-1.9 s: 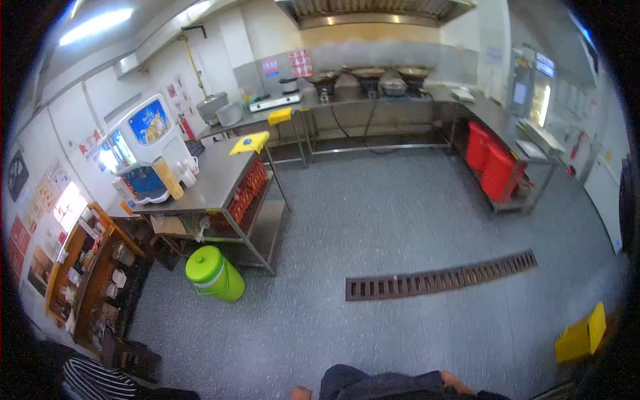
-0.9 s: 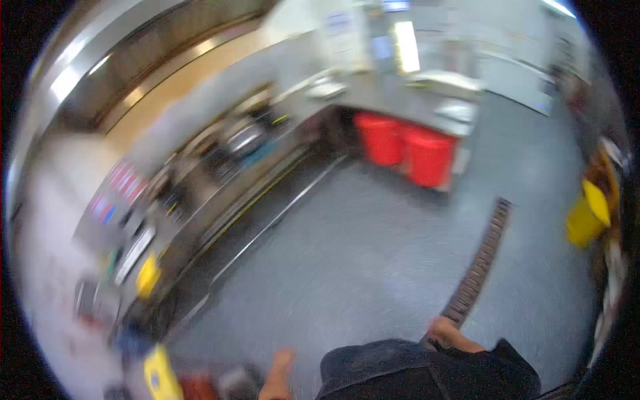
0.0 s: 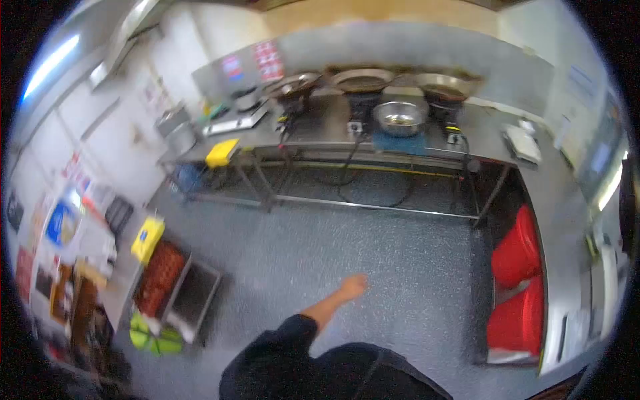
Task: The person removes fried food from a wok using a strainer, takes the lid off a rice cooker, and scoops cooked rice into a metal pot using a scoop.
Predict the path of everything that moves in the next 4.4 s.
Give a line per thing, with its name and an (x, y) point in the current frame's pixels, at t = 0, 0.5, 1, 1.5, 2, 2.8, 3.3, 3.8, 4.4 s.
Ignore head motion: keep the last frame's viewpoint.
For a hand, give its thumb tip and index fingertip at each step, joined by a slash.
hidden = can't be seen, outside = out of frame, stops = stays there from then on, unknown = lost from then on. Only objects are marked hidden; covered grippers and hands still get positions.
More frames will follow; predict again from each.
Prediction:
metal tongs: hidden hidden (278, 71) (276, 74) (270, 73) (285, 67) (294, 63) (293, 59) (290, 59)
left hand: (350, 287)/(348, 281) (292, 353)/(292, 357) (268, 183)/(265, 184) (258, 217)/(259, 222) (255, 133)/(254, 138) (288, 85)/(288, 87) (289, 83)/(290, 84) (286, 79)/(289, 79) (285, 78)/(287, 79)
right hand: (428, 393)/(428, 392) (400, 244)/(400, 237) (287, 79)/(288, 73) (291, 79)/(292, 74) (282, 75)/(288, 76) (302, 66)/(303, 68) (309, 64)/(309, 66) (308, 60)/(308, 62) (306, 58)/(306, 60)

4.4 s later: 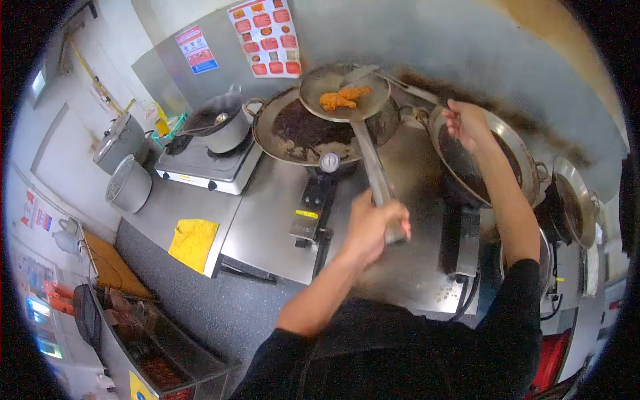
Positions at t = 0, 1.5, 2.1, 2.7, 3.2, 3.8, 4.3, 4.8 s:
long-handled metal strainer: (353, 112) (338, 127) (338, 127) hidden hidden hidden hidden hidden
metal tongs: (402, 85) (372, 132) hidden hidden hidden hidden hidden hidden
left hand: (402, 211)/(394, 190) (367, 236)/(382, 246) (259, 331)/(264, 334) (217, 381)/(222, 382) (170, 330)/(171, 332) (122, 285)/(124, 286) (111, 257)/(112, 258) (109, 249)/(109, 251)
right hand: (450, 100)/(448, 107) (414, 159)/(410, 168) (312, 270)/(311, 270) (317, 234)/(309, 232) (175, 226)/(176, 226) (81, 172)/(81, 169) (113, 130)/(115, 126) (99, 130)/(100, 126)

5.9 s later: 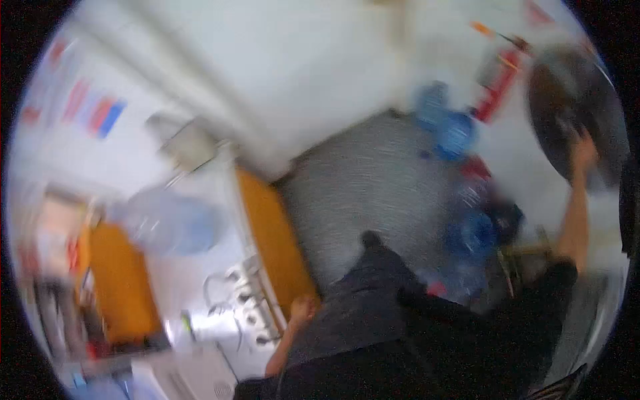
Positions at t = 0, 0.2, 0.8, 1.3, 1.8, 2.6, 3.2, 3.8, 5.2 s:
round metal rice cooker lid: (577, 115) (549, 115) (476, 62) (173, 96) (100, 214) (157, 224) (121, 202) (121, 202) hidden
clear pale-blue water jug: (165, 222) (165, 222) (166, 224) (155, 244) (151, 264) (135, 245) (132, 241) (131, 241) hidden
left hand: (313, 297)/(313, 304) (297, 256)/(298, 257) (111, 208)/(99, 225) (109, 250)/(105, 258) (123, 268)/(115, 277) (118, 237)/(109, 250) (118, 236)/(107, 251) (139, 251)/(129, 268) (452, 222)/(450, 221)
right hand: (574, 133)/(577, 123) (568, 127)/(562, 112) (473, 79)/(479, 71) (202, 114)/(200, 101) (113, 218)/(110, 218) (159, 228)/(156, 228) (150, 124)/(143, 125) (132, 118)/(126, 119) (378, 300)/(384, 307)

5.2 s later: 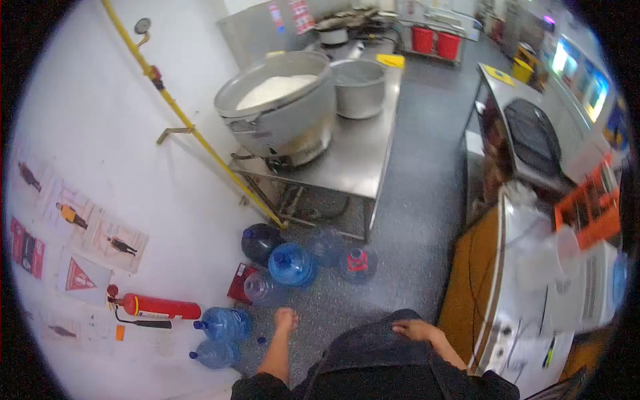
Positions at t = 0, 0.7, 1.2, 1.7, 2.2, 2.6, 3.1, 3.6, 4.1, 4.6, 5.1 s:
teal plastic scoop: hidden hidden (361, 106) (361, 106) (331, 41) (260, 67) (260, 82) (264, 84) (276, 68) (335, 28) (342, 44)
left hand: (296, 311)/(296, 313) (346, 234)/(344, 235) (362, 219)/(361, 226) (412, 225)/(408, 231) (290, 167)/(286, 173) (317, 178)/(315, 189) (315, 176)/(310, 184) (316, 178)/(311, 185) (263, 166)/(265, 169) (217, 126)/(222, 140) (224, 127)/(230, 128)
right hand: (396, 330)/(396, 316) (439, 124)/(431, 119) (356, 69)/(352, 69) (353, 105)/(350, 109) (344, 41)/(338, 36) (270, 61)/(268, 59) (268, 73)/(267, 72) (269, 79)/(268, 77) (284, 69)/(287, 70) (342, 31)/(341, 34) (351, 45)/(349, 41)

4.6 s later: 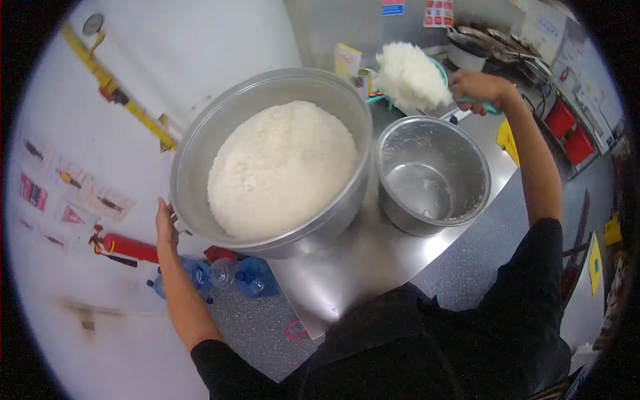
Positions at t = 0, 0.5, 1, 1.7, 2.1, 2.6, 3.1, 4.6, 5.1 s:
teal plastic scoop: (438, 84) (442, 114) (244, 111) (232, 154) (252, 138) (430, 84) (432, 89) (226, 142) (271, 110)
left hand: (158, 198)/(175, 199) (162, 205)/(168, 211) (163, 212)/(170, 223) (158, 208)/(165, 219) (160, 207)/(166, 218) (162, 207)/(167, 213) (162, 207)/(166, 218) (169, 208)/(176, 216) (168, 202)/(179, 207)
right hand: (451, 100)/(447, 100) (459, 123)/(462, 112) (263, 102)/(266, 98) (250, 145)/(251, 137) (263, 147)/(271, 147) (450, 97)/(444, 96) (448, 99)/(450, 86) (242, 138)/(244, 131) (252, 146)/(253, 143)

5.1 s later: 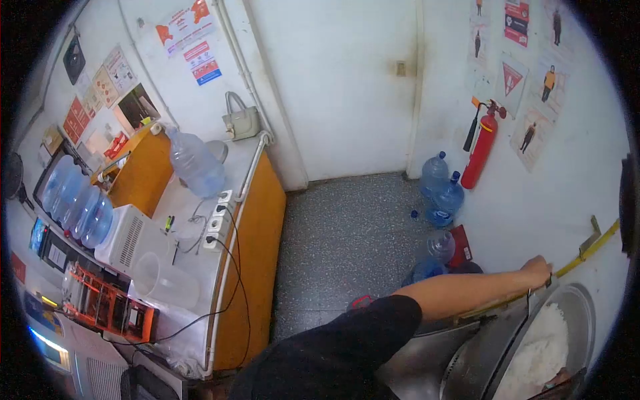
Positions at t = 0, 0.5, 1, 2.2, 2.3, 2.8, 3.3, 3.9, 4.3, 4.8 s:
teal plastic scoop: hidden hidden hidden (551, 357) (550, 357) (547, 368) (540, 389) hidden hidden hidden
left hand: (550, 263)/(540, 271) (551, 277)/(544, 267) (551, 263)/(545, 270) stops

